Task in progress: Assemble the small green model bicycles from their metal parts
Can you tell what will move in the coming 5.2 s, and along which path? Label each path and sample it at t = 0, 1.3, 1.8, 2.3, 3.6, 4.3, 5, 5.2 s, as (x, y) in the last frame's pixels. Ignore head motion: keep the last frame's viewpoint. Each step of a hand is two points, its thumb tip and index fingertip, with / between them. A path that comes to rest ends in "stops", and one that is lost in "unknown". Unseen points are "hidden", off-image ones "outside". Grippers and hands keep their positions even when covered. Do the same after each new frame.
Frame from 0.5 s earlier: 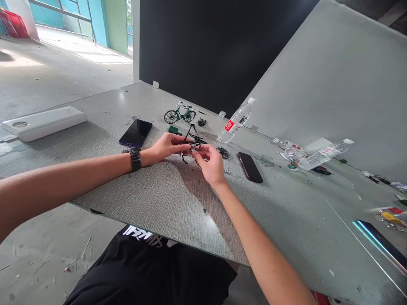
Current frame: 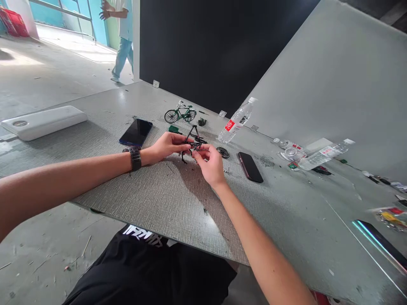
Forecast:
left hand: (191, 148)/(195, 142) (191, 147)/(195, 142) (192, 147)/(195, 143) (188, 139)/(189, 137) stops
right hand: (191, 149)/(197, 150) (191, 150)/(197, 150) (192, 148)/(198, 150) (211, 146)/(212, 151) (209, 155)/(204, 154) (207, 158)/(199, 156) stops

